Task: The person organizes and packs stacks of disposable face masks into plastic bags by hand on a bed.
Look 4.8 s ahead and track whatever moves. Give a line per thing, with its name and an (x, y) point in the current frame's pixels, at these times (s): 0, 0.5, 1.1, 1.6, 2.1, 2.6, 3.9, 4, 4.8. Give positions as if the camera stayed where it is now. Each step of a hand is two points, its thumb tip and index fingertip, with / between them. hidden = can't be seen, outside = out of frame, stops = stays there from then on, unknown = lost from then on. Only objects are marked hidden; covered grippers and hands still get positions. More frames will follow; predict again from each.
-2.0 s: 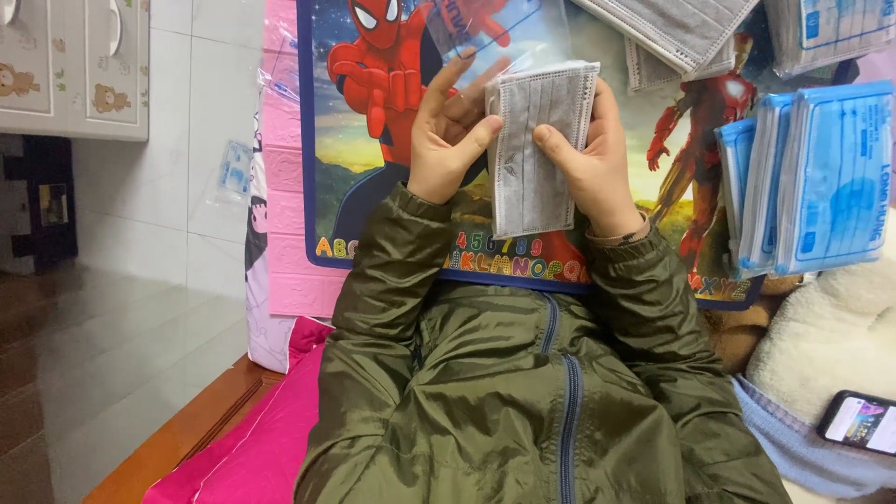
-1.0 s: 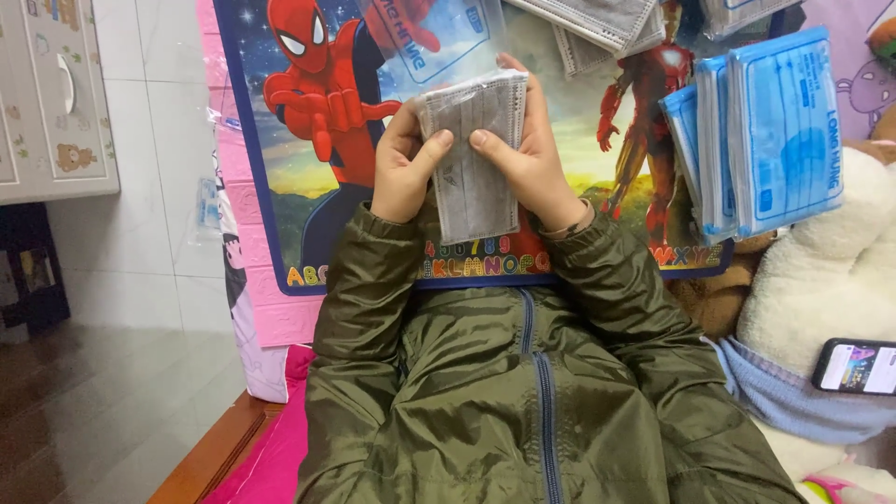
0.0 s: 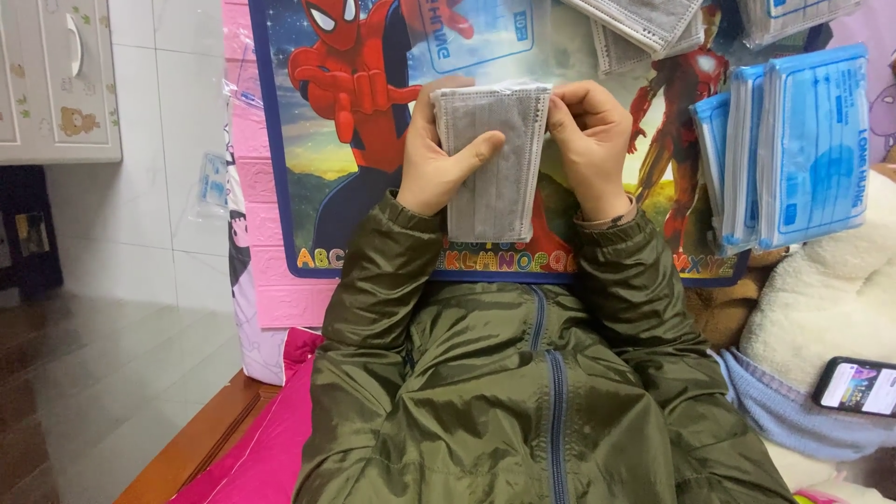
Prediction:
small stack of grey face masks: (491, 164) (499, 180) (496, 173) (491, 168) (487, 168) (486, 155) (522, 108) (517, 103) (515, 60)
clear plastic bag with blue print: (480, 39) (501, 48) (504, 45) (502, 46) (496, 45) (484, 44) (522, 108) (517, 103) (515, 70)
left hand: (496, 143)/(467, 87) (504, 158)/(486, 98) (499, 146)/(480, 89) (496, 138)/(475, 86) (489, 134)/(470, 88) (481, 128)/(458, 83) (465, 119)/(487, 93) (460, 116)/(478, 88) (494, 140)/(485, 91)
right hand: (545, 106)/(548, 100) (537, 111)/(578, 92) (552, 99)/(561, 95) (559, 102)/(561, 99) (542, 103)/(552, 103) (533, 118)/(563, 69) (551, 163)/(527, 146) (546, 183)/(523, 140) (545, 154)/(534, 139)

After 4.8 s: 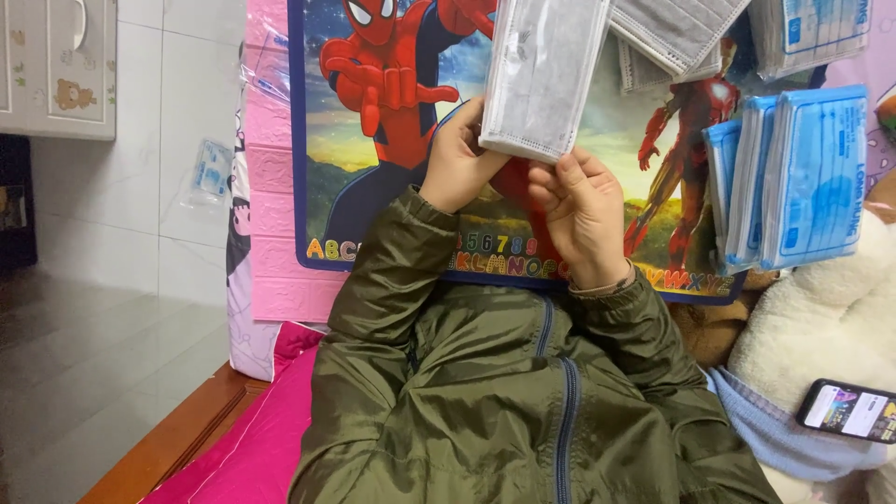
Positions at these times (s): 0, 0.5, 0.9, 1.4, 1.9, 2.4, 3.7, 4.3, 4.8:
small stack of grey face masks: (543, 67) (528, 61) (546, 48) (545, 43) (550, 165) (552, 183) (536, 206) stops
clear plastic bag with blue print: (542, 77) (528, 72) (543, 62) (540, 62) (533, 163) (539, 172) (537, 195) stops
left hand: (514, 144)/(510, 95) (512, 153)/(506, 97) (520, 161)/(513, 89) (508, 153)/(502, 84) (476, 131)/(490, 130) (438, 77)/(439, 61) (520, 139)/(524, 112) (512, 125)/(500, 89) (508, 124)/(492, 69)
right hand: (566, 161)/(554, 146) (538, 161)/(577, 139) (534, 128)/(538, 120) (537, 114)/(548, 115) (540, 150)/(563, 125) (540, 157)/(559, 128) (593, 126)/(597, 132) (591, 121)/(626, 77) (574, 134)/(579, 123)

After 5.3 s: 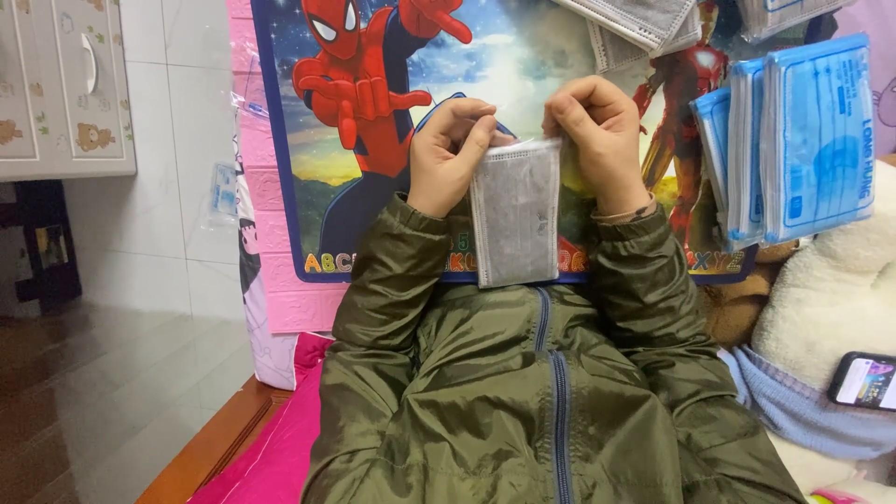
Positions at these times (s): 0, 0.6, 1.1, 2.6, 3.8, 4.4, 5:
small stack of grey face masks: (517, 213) (514, 218) (515, 215) (515, 187) (512, 196) (519, 214) (519, 221)
clear plastic bag with blue print: (517, 202) (514, 206) (514, 204) (515, 180) (512, 191) (519, 210) (519, 219)
left hand: (490, 129)/(490, 113) (477, 120)/(480, 120) (474, 119)/(479, 110) (474, 117)/(466, 108) (496, 143)/(492, 94) (504, 145)/(509, 138) (484, 165)/(507, 154)
right hand: (558, 103)/(557, 106) (559, 109)/(558, 115) (527, 144)/(524, 134) (556, 117)/(550, 87) (550, 128)/(546, 112) (535, 138)/(535, 118) (556, 160)/(555, 147)

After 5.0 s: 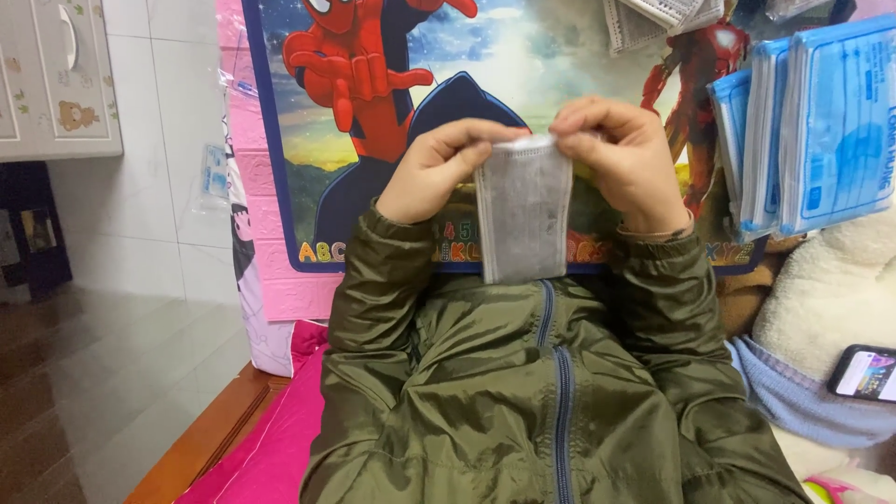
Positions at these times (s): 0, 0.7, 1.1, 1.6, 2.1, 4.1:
small stack of grey face masks: (524, 210) (530, 223) (533, 222) (542, 224) (585, 164) outside
clear plastic bag with blue print: (524, 207) (530, 222) (533, 221) (542, 223) (585, 164) outside
left hand: (488, 150)/(512, 139) (468, 186)/(470, 196) (498, 191)/(466, 182) (490, 192)/(502, 166) (488, 192)/(496, 153) (453, 132)/(460, 111)
right hand: (564, 145)/(563, 131) (579, 169)/(581, 181) (616, 146)/(596, 123) (564, 198)/(561, 153) (631, 116)/(596, 99) outside

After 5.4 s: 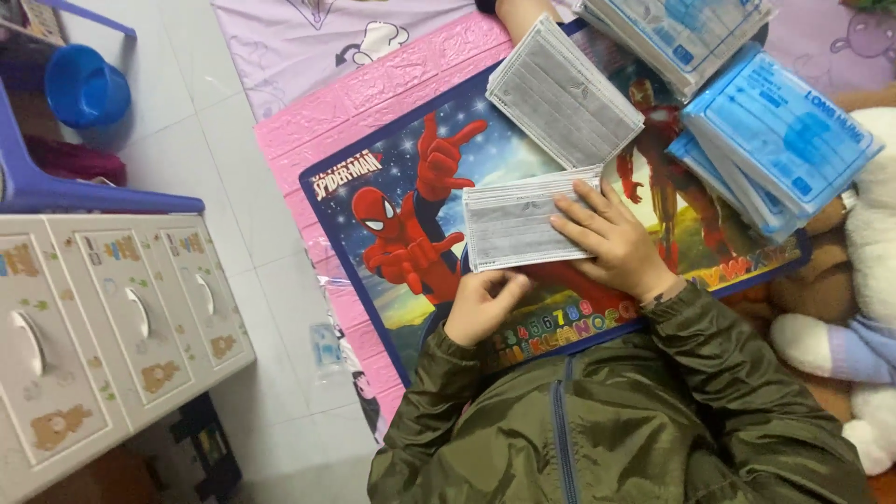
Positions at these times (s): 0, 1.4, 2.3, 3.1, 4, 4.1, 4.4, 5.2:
thick stack of grey face masks: (535, 220) (500, 223) (502, 218) (500, 217) (502, 216) stops
left hand: (525, 284)/(524, 286) (479, 263)/(444, 205) (477, 257)/(441, 203) (474, 258)/(453, 209) (466, 254)/(443, 206) (466, 253)/(443, 207) (465, 253)/(449, 210) (474, 262)/(461, 209)
right hand: (561, 251)/(548, 217) (505, 262)/(507, 231) (512, 226)/(504, 223) (530, 221)/(521, 221) (492, 255)/(493, 234) (494, 255)/(492, 231) (486, 255)/(489, 233) (525, 217)/(511, 211)

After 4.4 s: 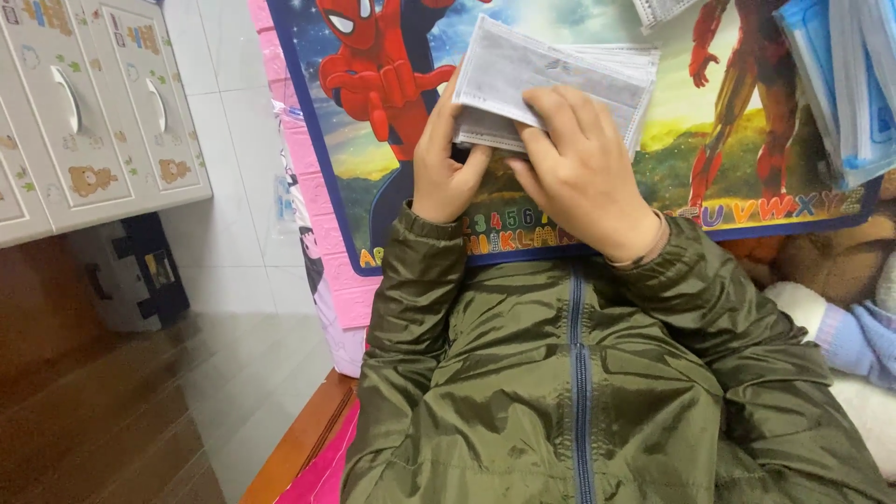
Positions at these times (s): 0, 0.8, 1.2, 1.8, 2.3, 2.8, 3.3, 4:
left hand: (485, 149)/(472, 82) (495, 162)/(492, 81) (508, 148)/(485, 79) (502, 155)/(490, 80) (489, 155)/(487, 79) (491, 156)/(489, 80) (507, 147)/(487, 80) (491, 149)/(490, 81)
right hand: (516, 154)/(527, 121) (580, 104)/(565, 92) (530, 139)/(550, 86) (559, 111)/(573, 96) (573, 107)/(564, 99) (527, 139)/(547, 92) (523, 148)/(538, 105) (580, 102)/(598, 91)

